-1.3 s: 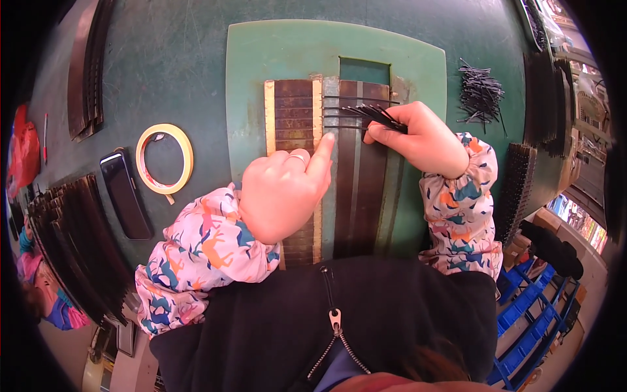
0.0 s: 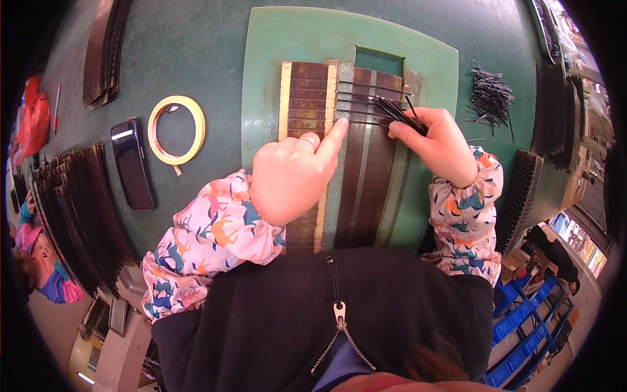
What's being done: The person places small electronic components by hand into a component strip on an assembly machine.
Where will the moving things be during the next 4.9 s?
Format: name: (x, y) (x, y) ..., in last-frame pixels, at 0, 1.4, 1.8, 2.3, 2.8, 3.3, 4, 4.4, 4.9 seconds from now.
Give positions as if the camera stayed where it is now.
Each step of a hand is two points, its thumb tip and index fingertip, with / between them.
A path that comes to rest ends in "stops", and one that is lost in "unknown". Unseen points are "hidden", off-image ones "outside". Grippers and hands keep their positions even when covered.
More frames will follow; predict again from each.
bundle of thin black components: (402, 116) (405, 126) (405, 137) (425, 119) (395, 162) (400, 155) (397, 144) (413, 146) (369, 149)
left hand: (327, 150)/(339, 126) (326, 160)/(335, 143) (327, 166)/(337, 146) (325, 166)/(338, 141) (355, 163)/(359, 161) (330, 162)/(339, 161) (329, 179)/(338, 161) (324, 175)/(337, 151) (327, 186)/(337, 166)
right hand: (395, 128)/(397, 136) (389, 132)/(395, 136) (393, 146)/(396, 146) (412, 141)/(411, 141) (382, 173)/(380, 169) (384, 161)/(392, 161) (389, 151)/(400, 152) (400, 154)/(408, 150) (367, 158)/(376, 152)

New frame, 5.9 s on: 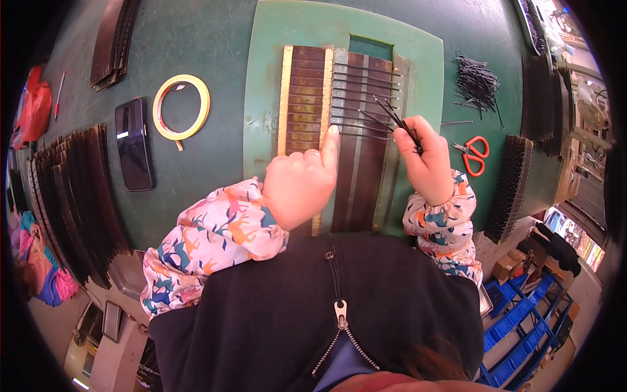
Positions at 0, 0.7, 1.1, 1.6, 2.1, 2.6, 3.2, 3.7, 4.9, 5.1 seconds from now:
bundle of thin black components: (405, 127) (389, 150) (393, 141) (421, 137) (378, 145) (379, 176) (387, 156) (381, 161) (376, 174) (411, 158)
left hand: (324, 162)/(333, 131) (349, 155)/(354, 155) (323, 172)/(326, 157) (323, 171)/(332, 145) (325, 178)/(338, 153) (353, 180)/(356, 170) (323, 186)/(330, 168) (326, 191)/(334, 170) (322, 197)/(335, 177) (319, 196)/(333, 174)
right hand: (396, 131)/(401, 132) (382, 159)/(383, 162) (384, 146)/(393, 149) (402, 147)/(411, 146) (374, 152)/(382, 150) (377, 181)/(371, 181) (378, 163)/(386, 164) (381, 166)/(385, 167) (368, 181)/(369, 185) (399, 175)/(399, 175)

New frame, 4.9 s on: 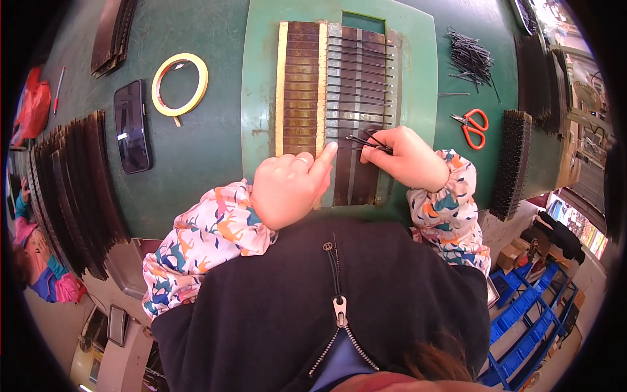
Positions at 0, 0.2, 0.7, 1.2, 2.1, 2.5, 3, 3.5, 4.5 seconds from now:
bundle of thin black components: (376, 145) (410, 127) (392, 166) (386, 149) (393, 170) (389, 157) (384, 166) (376, 167) (384, 173)
left hand: (322, 171)/(334, 148) (319, 170)/(331, 146) (330, 181)/(328, 166) (322, 179)/(330, 162) (324, 179)/(329, 182) (319, 186)/(324, 172) (322, 186)/(329, 170) (319, 189)/(330, 172) (318, 200)/(321, 192)
right hand: (368, 152)/(369, 157) (400, 144)/(399, 146) (371, 172)/(378, 172) (374, 155)/(383, 158) (367, 174)/(370, 172) (369, 160)/(375, 161) (368, 168)/(371, 169) (362, 171)/(367, 175) (366, 180)/(371, 182)

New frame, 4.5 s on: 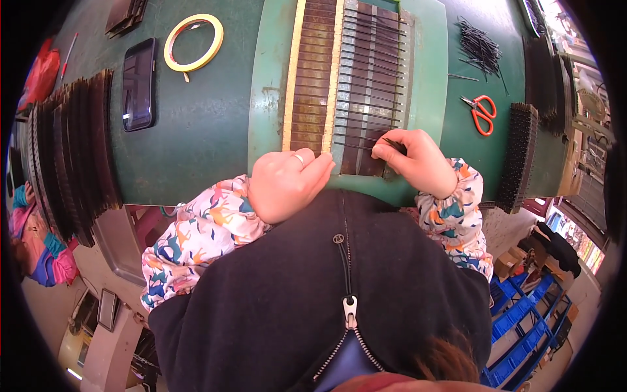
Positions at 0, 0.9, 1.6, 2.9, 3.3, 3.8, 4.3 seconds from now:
bundle of thin black components: (395, 146) (383, 158) (392, 147) (396, 155) (404, 157) hidden hidden
green tape roll: (168, 210) (168, 210) (168, 210) (168, 210) (168, 210) (168, 210) (186, 219)
left hand: (325, 168)/(329, 159) (352, 172)/(350, 166) (329, 173)/(336, 159) (328, 178)/(339, 160) (332, 170)/(342, 149) (262, 164)/(261, 130) (158, 208)/(169, 203)
right hand: (377, 151)/(381, 155) (367, 177)/(358, 160) (376, 151)/(382, 151) (379, 160)/(387, 161) (389, 152)/(392, 147) (473, 76)/(479, 74) (420, 79)/(413, 56)

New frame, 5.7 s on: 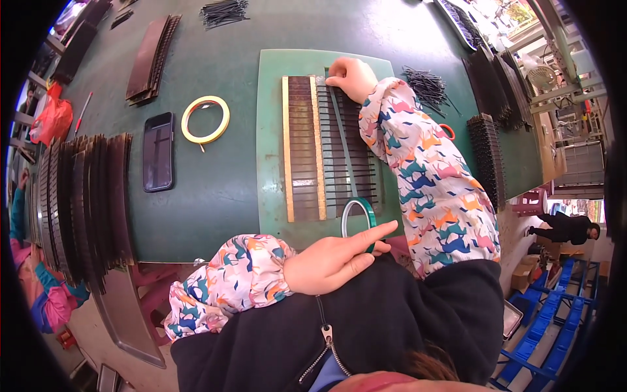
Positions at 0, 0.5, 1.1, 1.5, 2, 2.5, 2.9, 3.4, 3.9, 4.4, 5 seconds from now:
green tape roll: (359, 223) (353, 223) (354, 221) (354, 220) (351, 224) (351, 224) (355, 264) (356, 262) (355, 252) (357, 261) (345, 256)
red-handled scissors: (446, 132) (446, 132) (446, 132) (446, 132) (446, 132) (446, 132) (446, 132) (446, 132) (446, 132) (440, 139) (365, 203)
left hand: (368, 260)/(390, 221) (370, 258)/(392, 220) (369, 251)/(390, 216) (370, 249)/(389, 217) (371, 247)/(387, 224) (370, 246)/(387, 229) (369, 292)/(385, 286) (366, 289)/(382, 284) (363, 279)/(378, 276) (324, 233)/(339, 227) (312, 227)/(344, 224)
right hand: (329, 81)/(335, 74) (336, 89)/(339, 72) (349, 115)/(331, 102) (348, 128)/(333, 116) (344, 144)/(337, 135) (347, 159)/(340, 149) (348, 172)/(341, 162) (351, 193)/(336, 176) (348, 213)/(344, 201) (442, 148)/(434, 128) (373, 213)/(355, 206)

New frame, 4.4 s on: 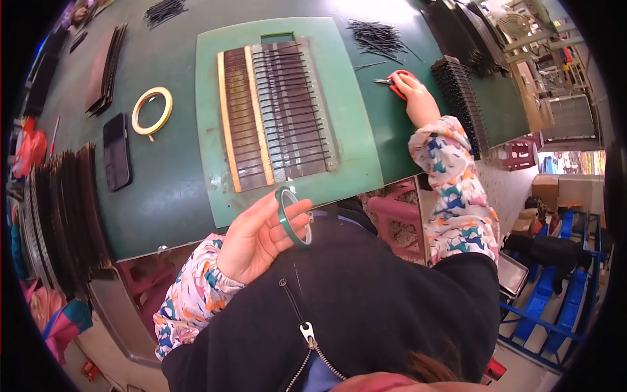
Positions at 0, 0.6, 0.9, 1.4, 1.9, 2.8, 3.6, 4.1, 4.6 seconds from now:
green tape roll: (295, 217) (294, 219) (300, 225) (309, 175) (336, 176) (330, 177) stops
red-handled scissors: (399, 83) (315, 157) (378, 112) stops
left hand: (270, 195)/(291, 188) (261, 192)/(297, 184) (276, 197)/(308, 184) (314, 194)/(313, 147) (347, 245)/(369, 194) (342, 229)/(363, 194) (343, 220)/(364, 192) (340, 211)/(361, 189) (340, 213)/(361, 190)
right hand: (404, 93)/(390, 73) (330, 169)/(306, 163) (359, 154)/(347, 139) (308, 80)/(308, 81) (292, 45)/(297, 42) (299, 53)/(298, 46) (319, 79)/(297, 67) (319, 84)/(308, 79) (314, 83)/(320, 79)

